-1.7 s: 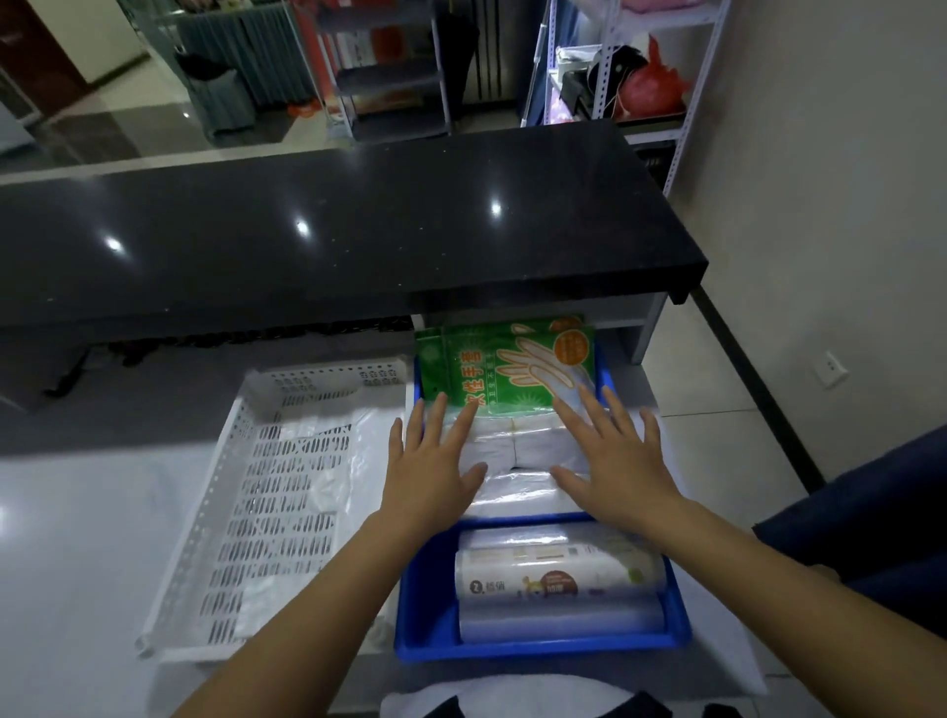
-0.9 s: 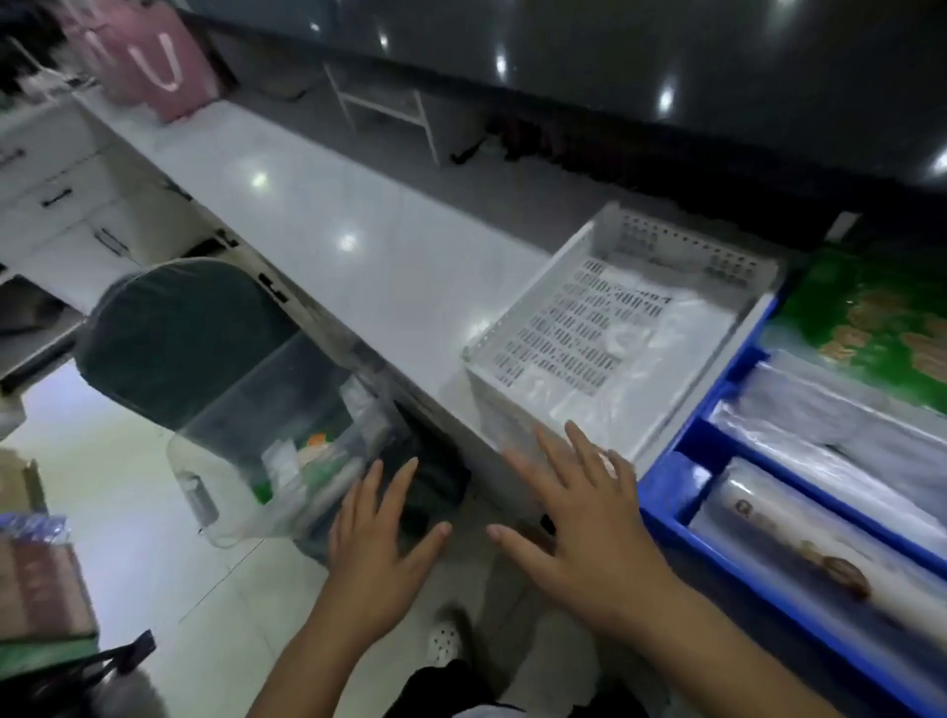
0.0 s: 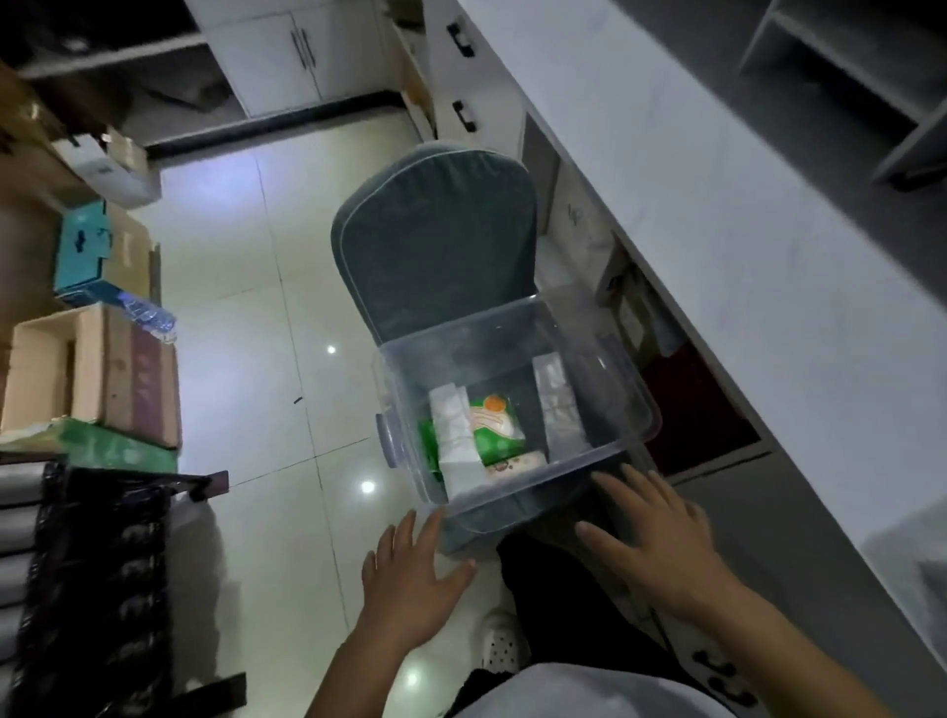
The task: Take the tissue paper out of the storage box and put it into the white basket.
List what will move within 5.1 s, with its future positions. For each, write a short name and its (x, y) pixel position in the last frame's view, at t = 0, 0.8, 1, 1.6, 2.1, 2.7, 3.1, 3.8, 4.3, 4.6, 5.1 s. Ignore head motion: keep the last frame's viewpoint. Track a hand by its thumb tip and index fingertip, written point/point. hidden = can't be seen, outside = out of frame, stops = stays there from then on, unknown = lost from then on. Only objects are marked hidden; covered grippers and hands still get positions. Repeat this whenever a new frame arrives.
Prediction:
white plastic bag bundle: (457, 440) (457, 440) (458, 440) (467, 449) (486, 439) (509, 381) (575, 387) (927, 607) outside outside outside
left hand: (471, 552)/(438, 498) (475, 432)/(456, 423) (466, 423)/(446, 415) (466, 440)/(455, 438) (473, 417)/(467, 394) (497, 366)/(482, 304) (535, 357)/(556, 283) outside outside outside outside
right hand: (578, 515)/(590, 462) (516, 447)/(526, 433) (514, 446)/(523, 438) (514, 436)/(519, 431) (508, 386)/(513, 386) (526, 348)/(525, 309) (579, 345)/(607, 293) outside outside outside outside

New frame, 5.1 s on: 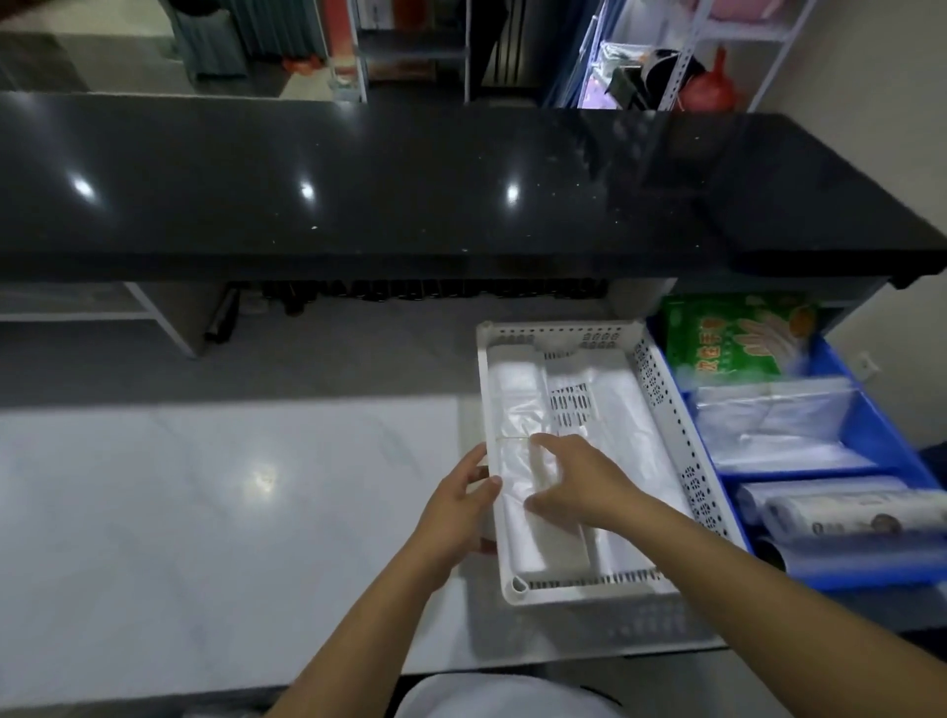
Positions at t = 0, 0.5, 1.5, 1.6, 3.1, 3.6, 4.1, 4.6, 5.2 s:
white plastic bag bundle: outside outside outside outside outside outside outside (572, 496) (524, 467)
left hand: (493, 470)/(499, 440) (492, 472)/(494, 453) outside outside outside outside outside (557, 460)/(545, 405) (530, 395)/(530, 350)
right hand: (520, 497)/(532, 428) (525, 498)/(530, 437) outside outside outside outside outside (695, 622)/(672, 505) (562, 542)/(558, 448)

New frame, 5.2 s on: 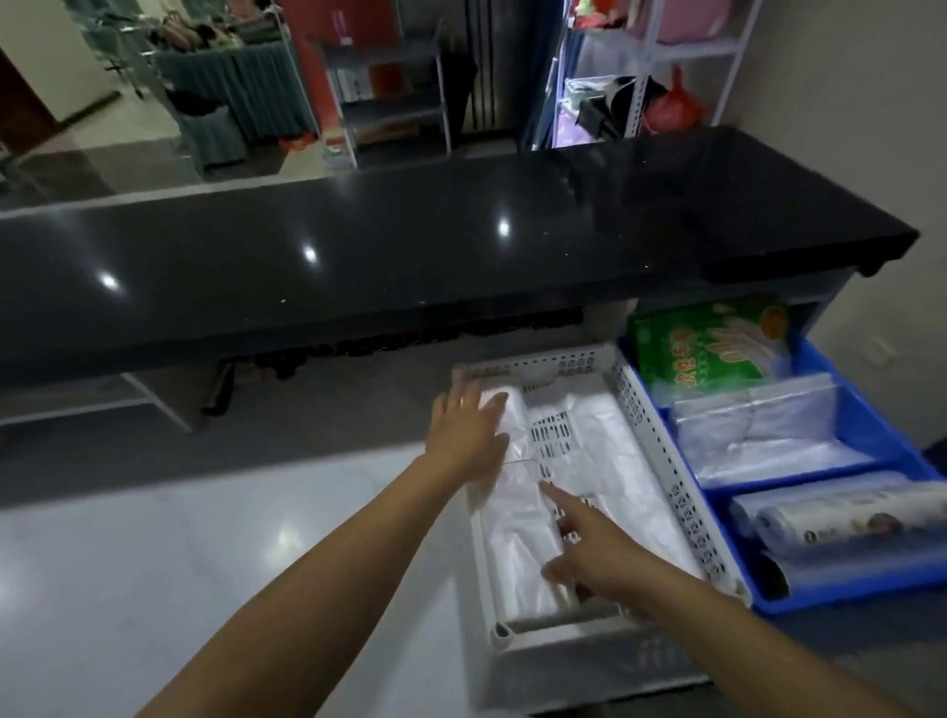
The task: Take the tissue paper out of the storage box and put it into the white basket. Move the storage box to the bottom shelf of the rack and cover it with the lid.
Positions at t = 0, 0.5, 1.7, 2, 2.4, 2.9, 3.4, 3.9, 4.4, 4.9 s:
left hand: (506, 431)/(503, 386) (518, 434)/(503, 389) outside outside outside outside outside outside outside outside
right hand: (546, 579)/(536, 481) (519, 594)/(513, 494) outside outside outside outside outside outside outside outside

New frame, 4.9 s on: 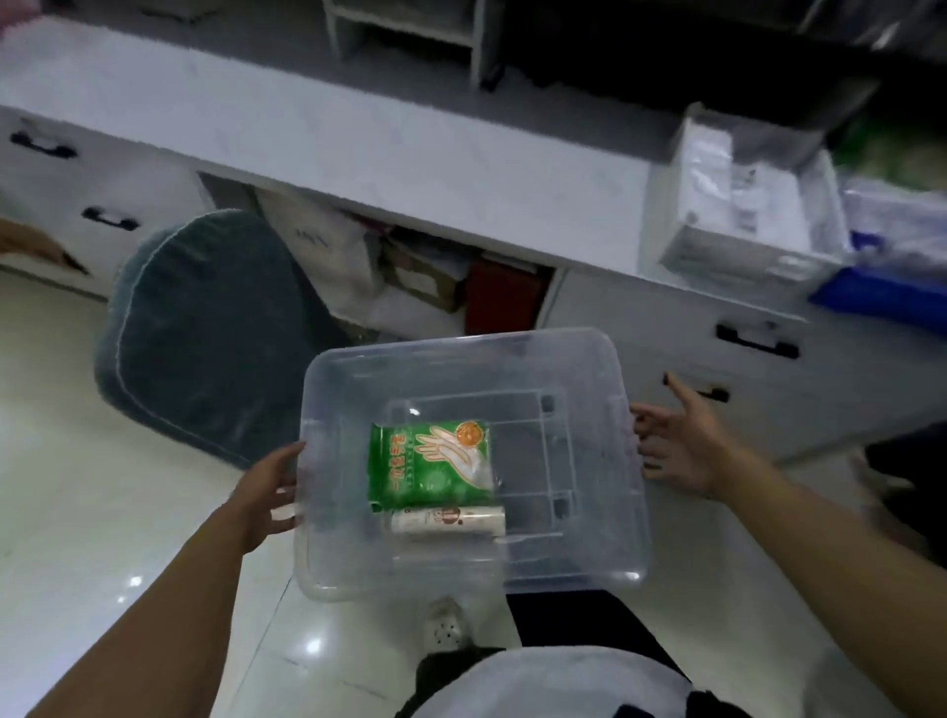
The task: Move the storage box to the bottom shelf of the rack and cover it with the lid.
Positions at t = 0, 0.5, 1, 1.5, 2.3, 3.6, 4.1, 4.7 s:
clear plastic storage box: (473, 465) (743, 587) (930, 694) outside outside (871, 105) (779, 48) (755, 19)
left hand: (309, 448)/(316, 462) (688, 441)/(669, 472) outside outside outside (864, 18)/(845, 40) outside outside
right hand: (662, 379)/(619, 417) outside outside outside outside outside outside outside

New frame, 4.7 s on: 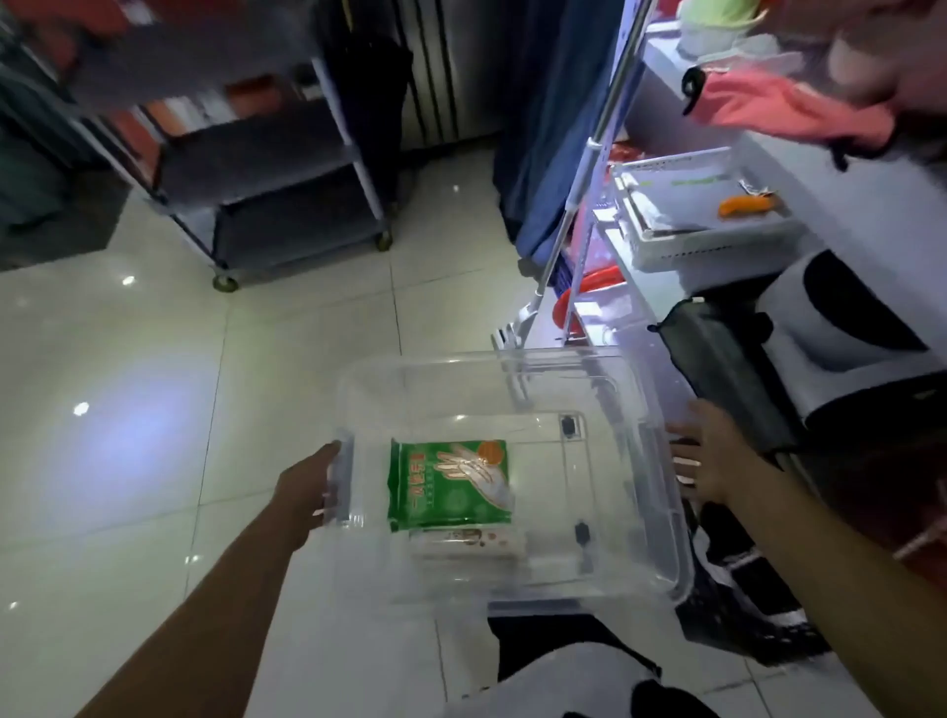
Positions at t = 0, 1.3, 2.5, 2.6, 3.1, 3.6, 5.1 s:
clear plastic storage box: (506, 478) (483, 455) (484, 471) stops
clear plastic box lid: hidden (624, 341) (616, 379) (610, 380) (517, 396) (492, 398) (502, 458)
left hand: (345, 448)/(343, 471) (480, 381)/(475, 384) (603, 396)/(632, 390) (596, 389)/(620, 395) (511, 398)/(538, 408) (517, 369)/(532, 369) (508, 435)/(523, 423)
right hand: (678, 402)/(651, 434) (530, 524)/(533, 545) (529, 505)/(560, 509) (530, 508)/(561, 513) (531, 508)/(561, 512) (559, 471)/(593, 489) (505, 465)/(534, 462)

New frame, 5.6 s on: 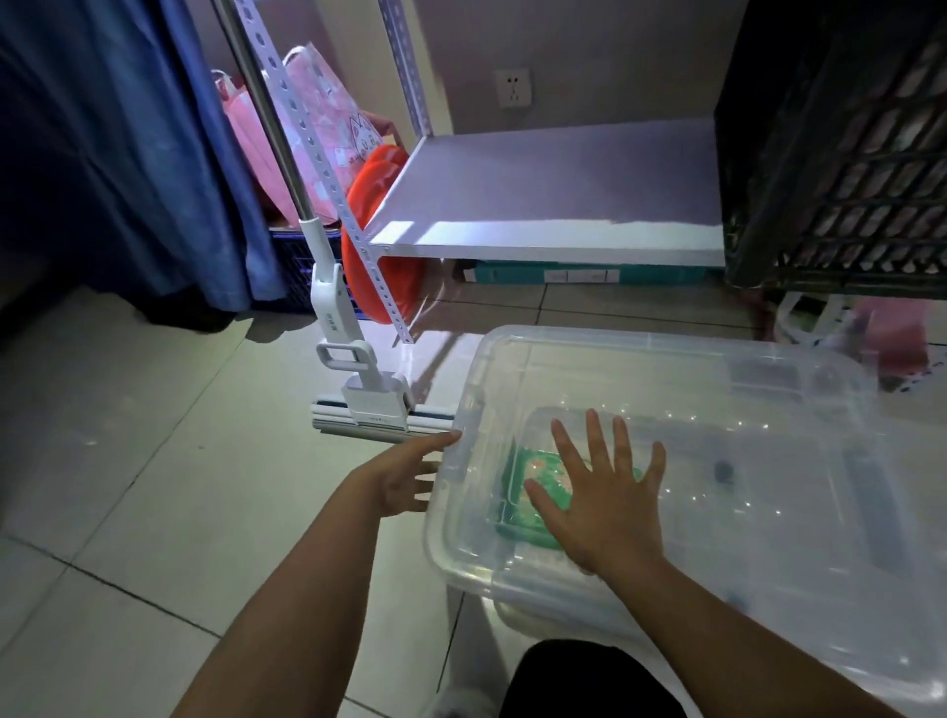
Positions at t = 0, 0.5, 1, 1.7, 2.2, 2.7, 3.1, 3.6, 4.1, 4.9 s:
clear plastic storage box: (681, 503) (681, 503) (681, 503) (681, 503) (681, 503) (681, 503) (681, 503) (651, 501) (562, 402) (524, 144)
clear plastic box lid: (681, 481) (678, 483) (671, 485) (642, 482) (644, 480) (646, 478) (646, 478) (645, 470) (555, 343) (539, 91)
left hand: (466, 440)/(460, 452) (483, 438)/(460, 422) (543, 448)/(506, 389) (648, 532)/(624, 461) (648, 532)/(622, 461) (596, 507)/(593, 448) (413, 523)/(407, 479) (441, 538)/(443, 495) (311, 448)/(336, 419) (360, 221)/(340, 175)
right hand: (535, 477)/(564, 416) (533, 475)/(560, 416) (548, 446)/(574, 397) (892, 467)/(879, 505) (870, 481)/(898, 482) (843, 500)/(899, 445) (940, 679)/(946, 637) (885, 653)/(905, 604) (841, 510)/(856, 438) (704, 210)/(810, 102)

